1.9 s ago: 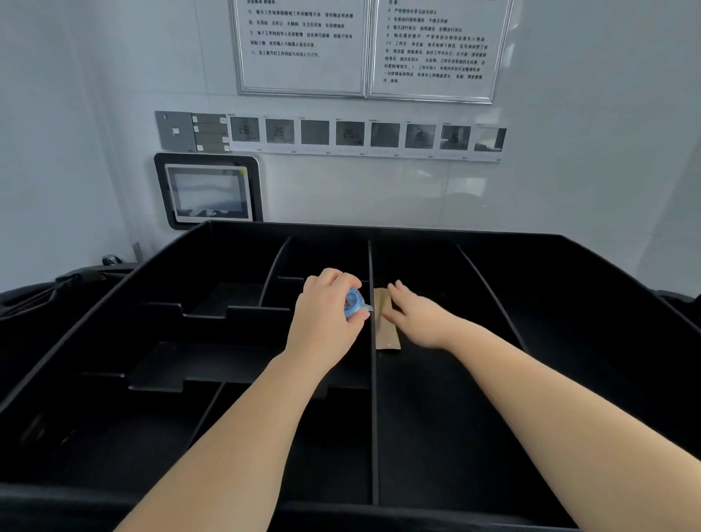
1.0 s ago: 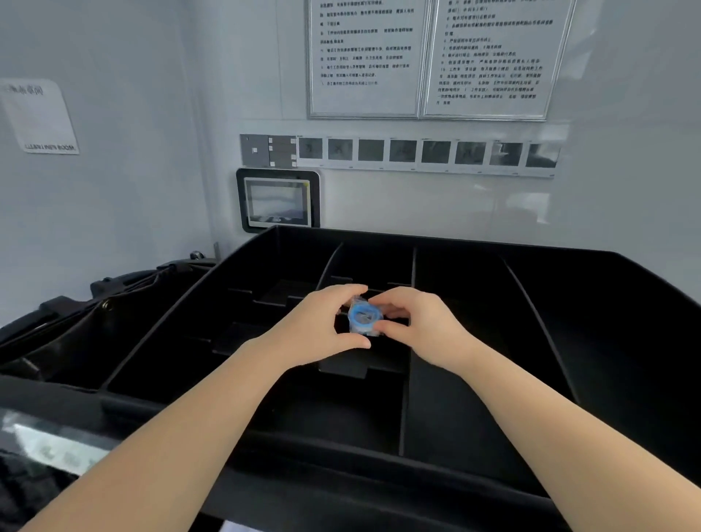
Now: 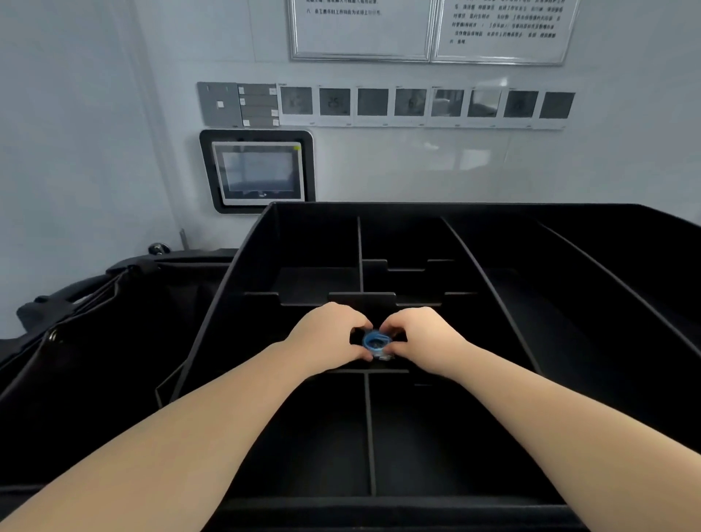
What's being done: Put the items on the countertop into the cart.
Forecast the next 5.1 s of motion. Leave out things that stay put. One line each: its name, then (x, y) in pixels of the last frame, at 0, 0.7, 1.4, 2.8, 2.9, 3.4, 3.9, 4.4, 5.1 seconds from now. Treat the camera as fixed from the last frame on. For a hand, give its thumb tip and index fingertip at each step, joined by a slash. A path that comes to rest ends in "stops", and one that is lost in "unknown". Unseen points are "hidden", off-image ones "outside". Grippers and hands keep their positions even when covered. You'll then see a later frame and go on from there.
left hand: (374, 352)/(376, 322) (365, 307)/(353, 281) (409, 473)/(371, 403) unknown
right hand: (381, 345)/(376, 327) (394, 318)/(396, 293) (440, 470)/(431, 402) unknown

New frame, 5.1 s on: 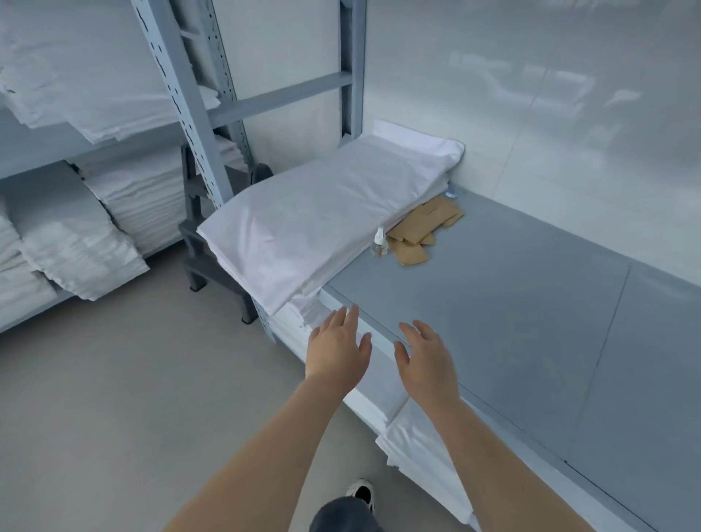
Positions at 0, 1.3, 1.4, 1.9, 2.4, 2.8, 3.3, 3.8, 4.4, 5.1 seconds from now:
small clear bottle with white cap: (380, 242) hidden hidden hidden (376, 279) (374, 281) (374, 284) (388, 255) (479, 310) hidden
long brown paper packet: (427, 223) (427, 223) (425, 229) (427, 263) (433, 270) (428, 278) (431, 279) (440, 265) (542, 354) hidden
square brown paper packet: (410, 253) (403, 256) (403, 263) (395, 291) (394, 296) (399, 300) (413, 303) (448, 283) (552, 406) hidden
left hand: (364, 328)/(350, 300) (385, 247)/(392, 229) (383, 251)/(391, 236) (374, 279)/(387, 261) (379, 293)/(383, 265) (376, 292)/(377, 280) (375, 295)/(377, 282) (390, 266)/(396, 249) (481, 325)/(495, 307) unknown
right hand: (399, 341)/(402, 324) (385, 266)/(397, 252) (386, 274)/(399, 258) (383, 311)/(394, 287) (376, 302)/(413, 273) (394, 303)/(414, 291) (410, 327)/(413, 313) (457, 283)/(452, 290) (565, 417)/(545, 417) unknown

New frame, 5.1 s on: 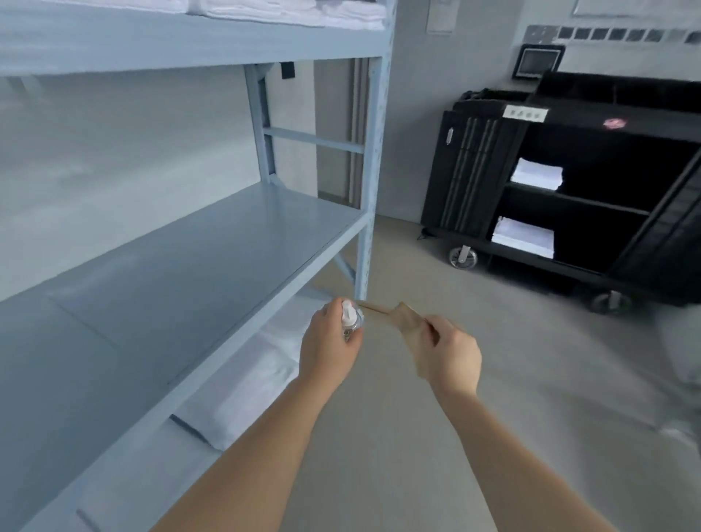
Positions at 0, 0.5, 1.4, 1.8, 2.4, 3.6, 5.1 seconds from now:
small clear bottle with white cap: (350, 318) (492, 282) (519, 180) (546, 142) (555, 96) (589, 93) (593, 106)
long brown paper packet: (378, 310) (536, 281) (543, 170) (570, 126) (579, 85) (611, 68) (613, 72)
square brown paper packet: (412, 330) (556, 307) (556, 187) (581, 140) (592, 96) (622, 78) (624, 83)
left hand: (358, 324)/(351, 310) (504, 288)/(500, 272) (526, 181)/(523, 174) (552, 142)/(549, 138) (560, 99)/(554, 94) (592, 94)/(592, 88) (590, 105)/(600, 94)
right hand: (428, 325)/(422, 329) (576, 310)/(565, 311) (569, 187)/(563, 191) (591, 141)/(587, 143) (597, 95)/(594, 97) (631, 74)/(629, 73) (633, 78)/(632, 78)

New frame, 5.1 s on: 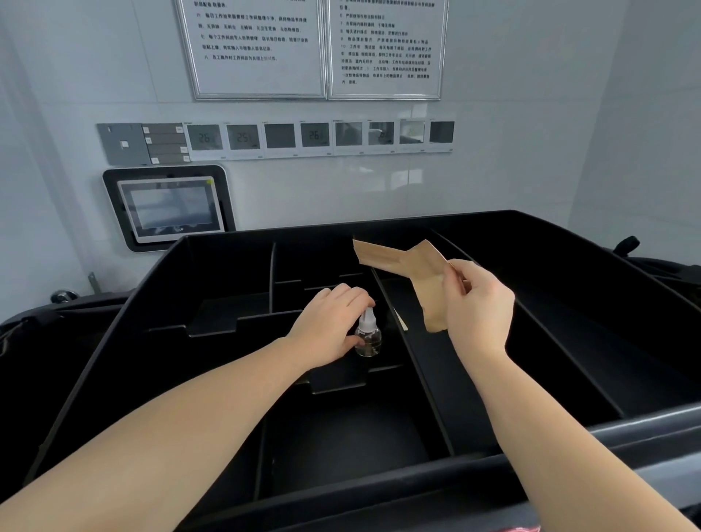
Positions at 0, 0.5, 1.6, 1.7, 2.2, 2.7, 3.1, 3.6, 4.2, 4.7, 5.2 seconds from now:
long brown paper packet: (383, 259) (379, 254) (426, 263) (418, 274) (403, 304) (412, 302) stops
square brown paper packet: (429, 281) (417, 275) (346, 244) (345, 255) (345, 270) (349, 277) (349, 272) (237, 312) (192, 337) (199, 367) (198, 384)
left hand: (361, 340)/(371, 302) (388, 276)/(376, 218) (345, 235)/(345, 247) (342, 246)/(342, 259) (338, 268)/(346, 282) (345, 273)/(346, 292) (350, 265)/(354, 279) (195, 304)/(195, 312) (135, 321)/(151, 326) (132, 322)/(146, 312) (113, 340)/(124, 308)
right hand: (452, 268)/(443, 263) (440, 259)/(431, 252) (461, 250)/(448, 246) (447, 269)/(437, 265) (418, 330)/(416, 328) (411, 299)/(401, 272) (383, 270)/(374, 256) (239, 300)/(231, 283) (175, 328)/(167, 335) (194, 369)/(188, 370) (169, 399)/(181, 402)

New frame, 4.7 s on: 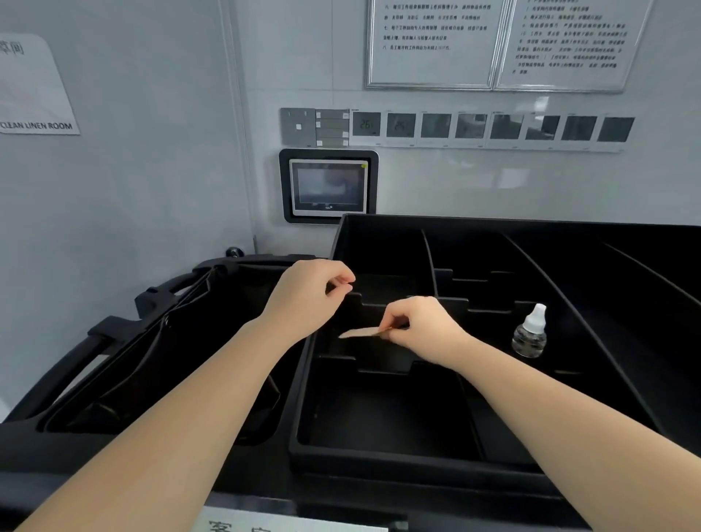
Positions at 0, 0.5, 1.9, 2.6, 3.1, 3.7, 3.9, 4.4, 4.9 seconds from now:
square brown paper packet: (365, 332) (361, 347) (362, 345) (359, 349) (359, 349) hidden hidden hidden hidden
left hand: (347, 283)/(355, 277) (343, 296)/(346, 270) (348, 351)/(349, 310) outside unknown
right hand: (381, 333)/(379, 333) (365, 354)/(361, 359) (390, 372)/(366, 353) outside unknown

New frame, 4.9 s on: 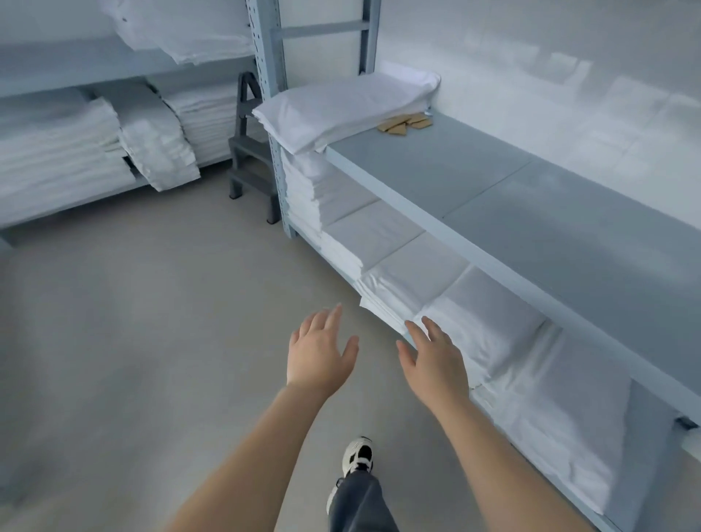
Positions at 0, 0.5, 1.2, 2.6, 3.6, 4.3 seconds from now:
bunch of long and square brown paper packets: (394, 125) (394, 125) (394, 125) (394, 120) (376, 144) (375, 153)
left hand: (352, 332)/(335, 300) (342, 206)/(330, 187) (345, 127)/(343, 114) (390, 133)/(394, 128) (371, 156)/(377, 143) (372, 171)/(380, 153)
right hand: (402, 342)/(408, 324) (380, 210)/(386, 202) (373, 147)/(381, 144) (394, 136)/(400, 133) (384, 150)/(390, 144) (385, 165)/(399, 162)

